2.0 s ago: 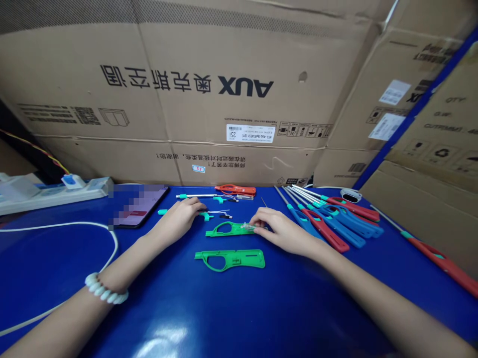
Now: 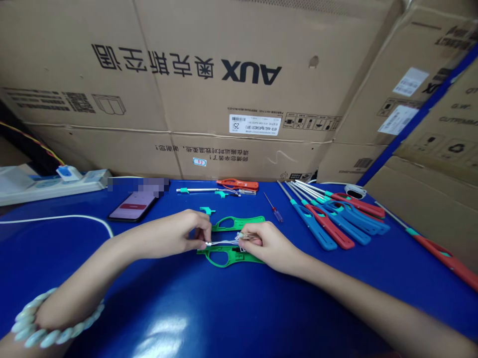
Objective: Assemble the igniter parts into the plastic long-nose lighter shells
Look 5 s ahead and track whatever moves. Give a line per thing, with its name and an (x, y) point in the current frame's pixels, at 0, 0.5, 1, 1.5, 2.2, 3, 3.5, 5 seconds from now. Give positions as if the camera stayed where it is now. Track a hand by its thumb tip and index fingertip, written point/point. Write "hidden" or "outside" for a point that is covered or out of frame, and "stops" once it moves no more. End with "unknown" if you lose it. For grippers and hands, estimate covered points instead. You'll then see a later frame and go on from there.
green lighter shell half: (235, 257) (235, 257) (235, 257) (235, 257) (241, 248) (244, 252) stops
metal nozzle tube with teal tip and wired igniter: (196, 244) (194, 249) (195, 249) (195, 250) (192, 240) (184, 244) stops
small clear gas tank: (247, 238) (241, 246) (239, 248) (240, 246) (252, 235) (253, 231) (251, 228) (250, 233)
left hand: (212, 246)/(207, 250) (199, 252)/(202, 253) (196, 251)/(201, 253) (192, 247)/(198, 254) (202, 236)/(209, 242) (240, 233)/(243, 239) (240, 227)/(239, 237) (239, 230)/(237, 241)
right hand: (239, 243)/(254, 247) (240, 250)/(236, 256) (241, 250)/(236, 256) (238, 251)/(236, 257) (245, 237)/(248, 244) (244, 236)/(250, 241) (247, 233)/(248, 233) (245, 237)/(245, 236)

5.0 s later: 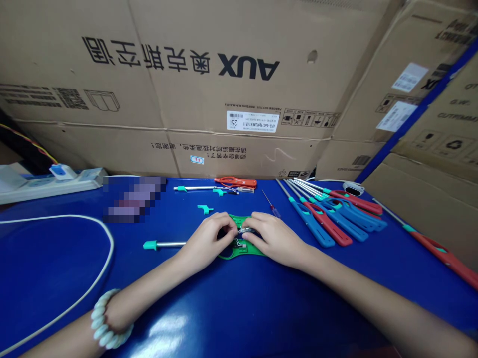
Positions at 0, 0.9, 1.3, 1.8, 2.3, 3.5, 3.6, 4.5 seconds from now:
small clear gas tank: (248, 231) (247, 233) (246, 234) (246, 233) (247, 232) (248, 232) (248, 234) (250, 242)
left hand: (237, 228)/(235, 239) (238, 230)/(235, 240) (238, 231)/(236, 241) (238, 230)/(235, 239) (239, 230)/(237, 240) (232, 246)/(228, 251) (229, 251)/(226, 256) (222, 252)/(227, 259)
right hand: (243, 235)/(243, 233) (242, 236)/(244, 236) (242, 237)/(244, 238) (241, 236)/(243, 237) (242, 236)/(243, 236) (245, 236)/(245, 236) (245, 238)/(245, 236) (247, 247)/(247, 243)

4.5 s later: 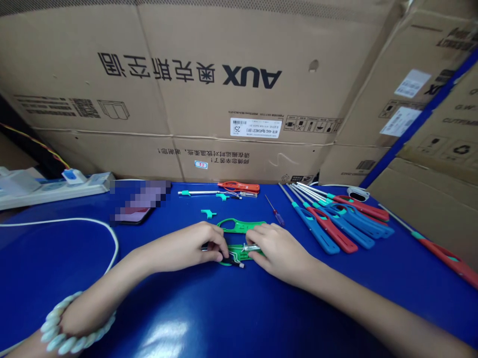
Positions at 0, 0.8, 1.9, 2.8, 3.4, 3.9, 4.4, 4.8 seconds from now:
metal nozzle tube with teal tip and wired igniter: (190, 249) (184, 251) (182, 252) stops
left hand: (225, 257)/(230, 264) (226, 243)/(227, 250) (226, 244)/(227, 252) (223, 246)/(224, 257) (222, 247)/(224, 256) (222, 246)/(224, 255) (224, 249)/(226, 256) (225, 249)/(228, 255)

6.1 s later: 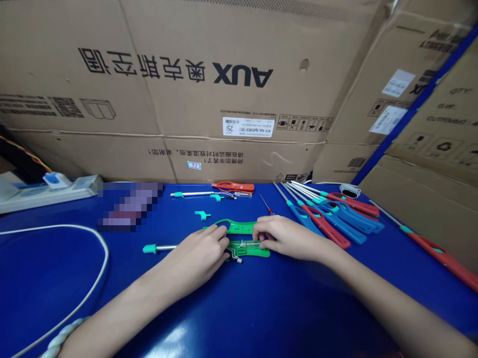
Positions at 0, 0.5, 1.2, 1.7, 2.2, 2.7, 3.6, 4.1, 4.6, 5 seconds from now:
teal plastic trigger: (202, 215) (202, 215) (202, 215) (202, 215) (202, 215) (202, 215) (204, 216) (202, 219) (207, 219) (214, 228)
left hand: (225, 251)/(225, 254) (225, 251)/(225, 252) (224, 251)/(227, 252) (223, 252)/(228, 250) (223, 252)/(226, 253) (218, 250)/(227, 250) (196, 224)/(204, 223) (194, 218)/(204, 217) (200, 218)/(209, 219) (211, 225)/(218, 229)
right hand: (262, 243)/(258, 245) (259, 247)/(255, 245) (258, 246)/(255, 246) (257, 246)/(255, 246) (256, 245)/(257, 246) (253, 249)/(253, 245) (243, 251)/(240, 254) (242, 248)/(241, 252) stops

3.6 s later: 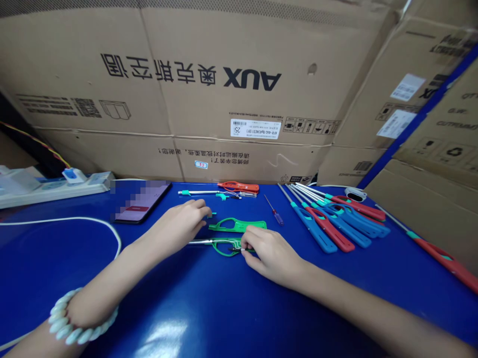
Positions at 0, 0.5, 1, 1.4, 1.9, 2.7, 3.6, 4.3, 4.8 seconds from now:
teal plastic trigger: (210, 214) (208, 216) (213, 217) (220, 225) (221, 228) (221, 236) (219, 247) (221, 246) (223, 245)
left hand: (202, 221)/(210, 220) (200, 215)/(210, 215) (207, 216)/(214, 216) (217, 222)/(224, 226) (217, 224)/(224, 229) (217, 232)/(224, 235) (215, 242)/(219, 248) (216, 240)/(220, 247) (221, 238)/(223, 245)

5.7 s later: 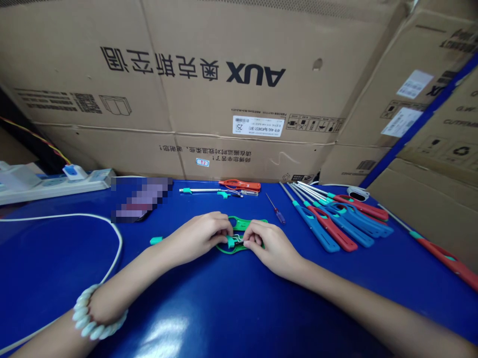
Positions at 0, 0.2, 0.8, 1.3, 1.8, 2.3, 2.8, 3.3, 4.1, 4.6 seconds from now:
left hand: (226, 236)/(229, 242) (226, 238)/(230, 240) (225, 232)/(232, 239) (224, 231)/(230, 239) (223, 233)/(229, 242) (223, 232)/(228, 243) (220, 233)/(226, 243) stops

